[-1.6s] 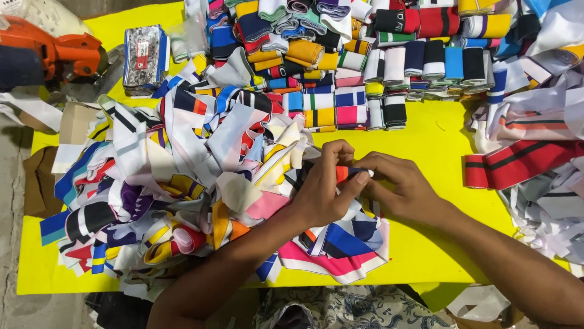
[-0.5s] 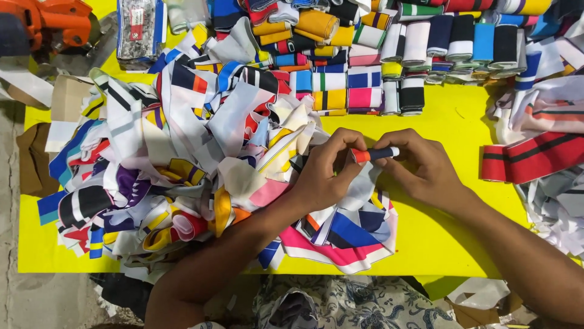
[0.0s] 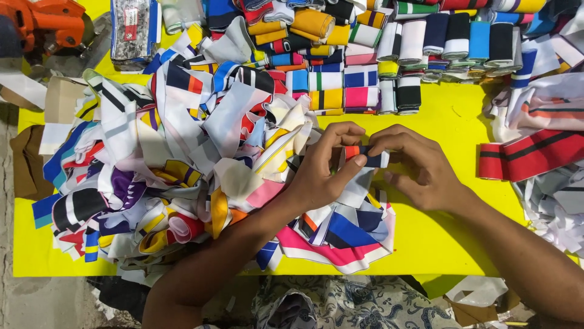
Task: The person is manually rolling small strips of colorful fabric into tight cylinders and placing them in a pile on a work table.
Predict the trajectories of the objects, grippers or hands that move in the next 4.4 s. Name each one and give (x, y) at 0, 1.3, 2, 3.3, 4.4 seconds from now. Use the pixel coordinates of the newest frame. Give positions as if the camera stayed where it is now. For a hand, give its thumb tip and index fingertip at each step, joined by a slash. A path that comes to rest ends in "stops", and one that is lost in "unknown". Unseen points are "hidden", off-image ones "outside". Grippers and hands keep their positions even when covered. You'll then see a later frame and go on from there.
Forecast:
navy, orange and white fabric strip: (366, 156) (374, 142) (368, 143) (376, 149) (373, 144)
left hand: (361, 161)/(361, 135) (362, 156)/(363, 140) (365, 156)/(365, 137) (371, 175)/(368, 128) (358, 149)/(364, 137)
right hand: (384, 170)/(371, 151) (383, 150)/(371, 132) (379, 159)/(373, 113) (406, 161)/(387, 144) (385, 156)/(377, 137)

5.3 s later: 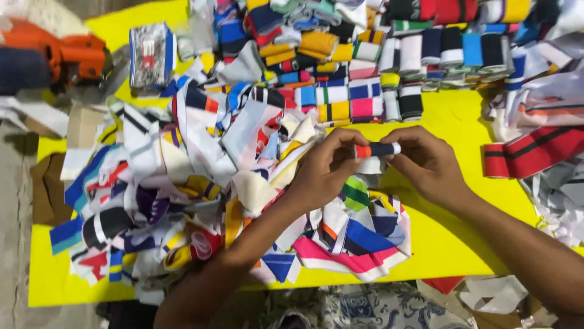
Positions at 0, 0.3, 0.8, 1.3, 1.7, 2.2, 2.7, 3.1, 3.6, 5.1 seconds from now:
navy, orange and white fabric strip: (377, 151) (372, 150) (369, 148) (367, 151) (393, 126) (393, 106) (390, 102) (388, 102) (393, 103) (386, 102)
left hand: (360, 155)/(367, 140) (332, 137)/(351, 126) (364, 160)/(362, 144) (361, 159)/(360, 143) (370, 162)/(365, 136) (373, 153)/(384, 135) (379, 166)/(382, 145) (382, 167)/(384, 146) (385, 169)/(385, 140) (302, 155)/(286, 110)
right hand: (391, 157)/(382, 141) (406, 154)/(387, 141) (384, 157)/(378, 133) (386, 156)/(383, 127) (404, 133)/(406, 108) (404, 101)/(402, 92) (391, 98)/(401, 87) (392, 103)/(393, 88) (397, 129)/(392, 98) (303, 143)/(291, 128)

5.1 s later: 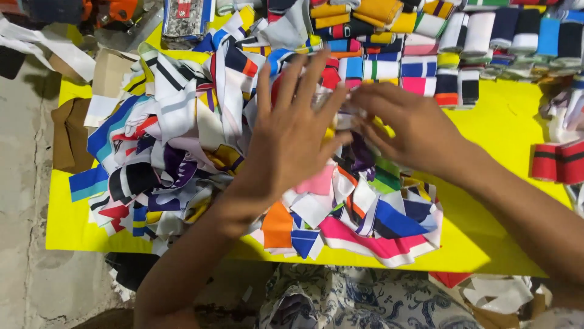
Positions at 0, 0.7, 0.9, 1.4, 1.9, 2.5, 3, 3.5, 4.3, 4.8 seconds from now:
black fabric strip with white stripe and pale backing: hidden hidden hidden (390, 160) (478, 170) (437, 148) (434, 127) (417, 120) (406, 124) (410, 132)
left hand: (353, 135)/(343, 83) (321, 126)/(313, 119) (318, 130)/(316, 115) (319, 137)/(329, 106) (328, 135)/(333, 101) (429, 185)/(411, 187) (410, 171)/(408, 169) (411, 136)/(411, 138) (406, 132)/(398, 129) (403, 134)/(404, 124)
right hand: (357, 122)/(346, 104) (361, 137)/(352, 124) (358, 131)/(362, 127) (399, 160)/(391, 154) (533, 132)/(533, 133) (475, 153)/(475, 132) (451, 125)/(448, 104) (424, 140)/(427, 103) (417, 145)/(420, 124) (411, 145)/(411, 124)

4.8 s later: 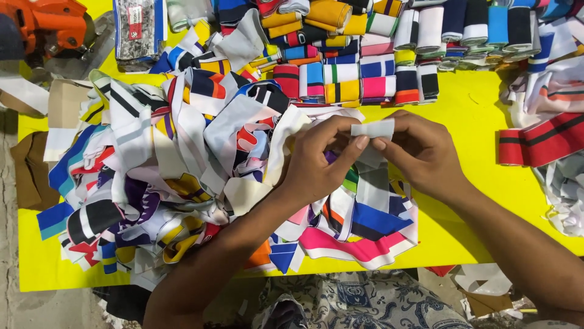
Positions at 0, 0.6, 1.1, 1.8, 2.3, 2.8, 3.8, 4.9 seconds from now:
left hand: (362, 139)/(364, 128) (341, 129)/(361, 129) (363, 141)/(366, 131) (361, 140)/(367, 134) (361, 138)/(367, 134) (361, 138)/(366, 126) stops
right hand: (377, 146)/(374, 125) (397, 140)/(378, 128) (382, 147)/(375, 127) (379, 144)/(373, 130) (376, 148)/(372, 132) (376, 151)/(372, 134) (385, 144)/(378, 127) (375, 151)/(367, 134)

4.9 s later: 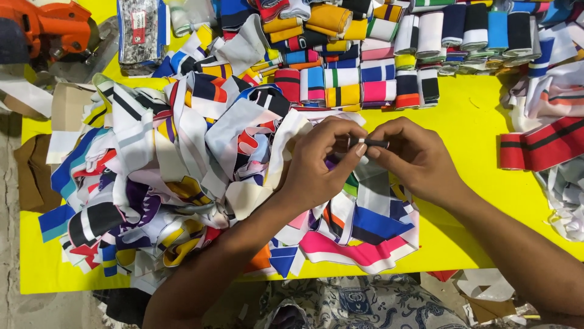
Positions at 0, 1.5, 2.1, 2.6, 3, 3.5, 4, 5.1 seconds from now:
right hand: (375, 156)/(367, 139) (379, 148)/(367, 136) (378, 154)/(371, 136) (384, 156)/(376, 139) (397, 152)/(375, 134) (378, 150)/(371, 132) stops

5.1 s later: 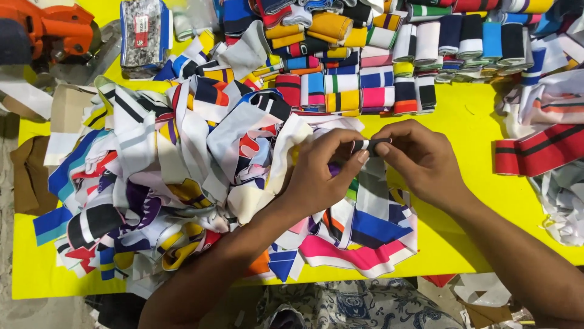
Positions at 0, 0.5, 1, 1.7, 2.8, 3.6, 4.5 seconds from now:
left hand: (363, 155)/(366, 139) (351, 146)/(365, 139) (360, 152)/(360, 136) (348, 145)/(364, 135) (348, 141)/(362, 135) (356, 147)/(361, 137) (368, 160)/(364, 131)

